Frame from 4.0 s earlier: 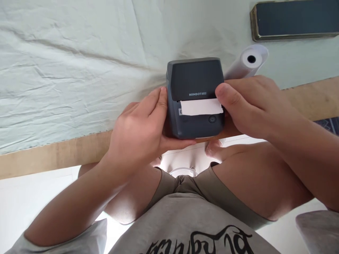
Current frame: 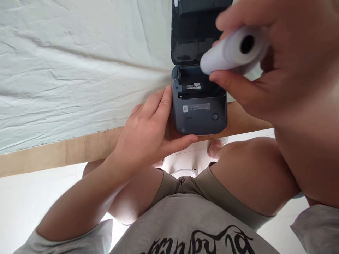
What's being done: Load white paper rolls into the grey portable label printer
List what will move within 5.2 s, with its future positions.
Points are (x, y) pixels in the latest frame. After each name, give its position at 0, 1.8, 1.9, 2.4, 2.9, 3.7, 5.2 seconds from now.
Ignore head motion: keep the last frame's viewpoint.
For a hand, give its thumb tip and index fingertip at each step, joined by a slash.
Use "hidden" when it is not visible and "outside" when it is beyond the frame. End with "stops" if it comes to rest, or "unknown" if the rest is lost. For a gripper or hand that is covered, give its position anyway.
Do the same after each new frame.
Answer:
white paper roll with narrow core: (233, 52) (201, 95) hidden hidden hidden (200, 92) (285, 36)
left hand: (194, 136)/(173, 88) (188, 134)/(193, 108) (188, 133)/(193, 109) (187, 134)/(190, 91) (189, 137)/(179, 88) (188, 135)/(173, 88) (191, 138)/(177, 89)

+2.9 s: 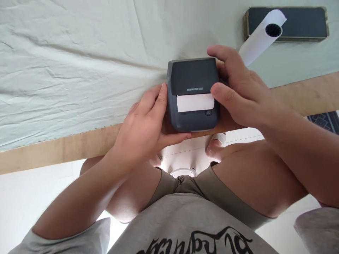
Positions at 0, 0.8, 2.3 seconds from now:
white paper roll with narrow core: hidden (195, 90) (272, 33)
right hand: (212, 86)/(199, 53) (217, 39)/(216, 38) (233, 34)/(236, 52)

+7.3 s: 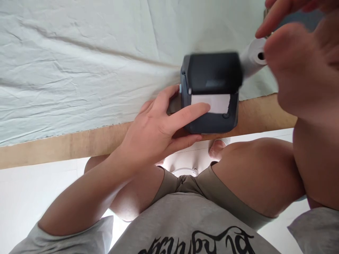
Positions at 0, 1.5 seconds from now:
left hand: (195, 132)/(205, 107) (206, 138)/(185, 83)

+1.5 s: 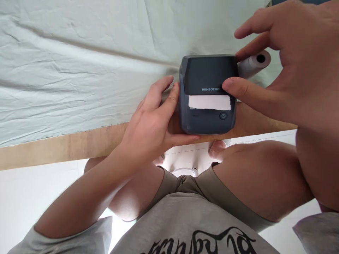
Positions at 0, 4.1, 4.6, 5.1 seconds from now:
left hand: (205, 139)/(184, 84) (212, 125)/(183, 71) (208, 129)/(188, 71) (206, 127)/(189, 71)

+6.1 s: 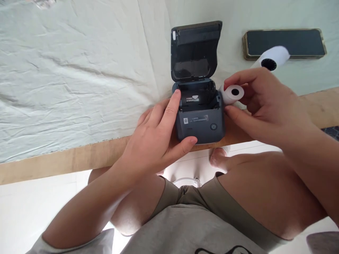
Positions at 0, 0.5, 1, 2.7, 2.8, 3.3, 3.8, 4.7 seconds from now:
grey portable label printer: (199, 111) (199, 112) (199, 112) (199, 111) (200, 109) (199, 109) (198, 109) (198, 104)
white paper roll with narrow core: (231, 95) (266, 79) (241, 86) (199, 107) hidden hidden hidden hidden
left hand: (199, 138)/(181, 92) (196, 137)/(183, 91) (196, 138)/(180, 92) (189, 138)/(191, 114) (190, 138)/(192, 114) (190, 137)/(186, 98) (196, 147)/(179, 94) (197, 141)/(180, 94)
right hand: (228, 109)/(220, 86) (247, 91)/(252, 57) (229, 95)/(233, 56) unknown

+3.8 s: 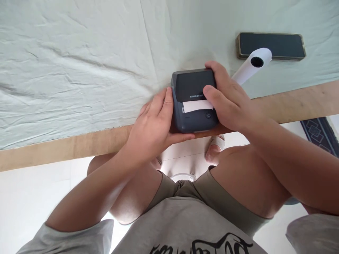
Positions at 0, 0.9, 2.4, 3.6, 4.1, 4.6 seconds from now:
white paper roll with wide black core: (250, 68) (250, 68) (250, 68) (250, 68) (250, 67) (230, 74)
white paper roll with narrow core: hidden hidden (250, 39) (223, 79) stops
left hand: (192, 137)/(177, 87) (193, 131)/(178, 87) (184, 130)/(186, 93) (180, 132)/(184, 101) stops
right hand: (200, 85)/(195, 70) (203, 81)/(200, 62) (229, 22)/(218, 54) unknown

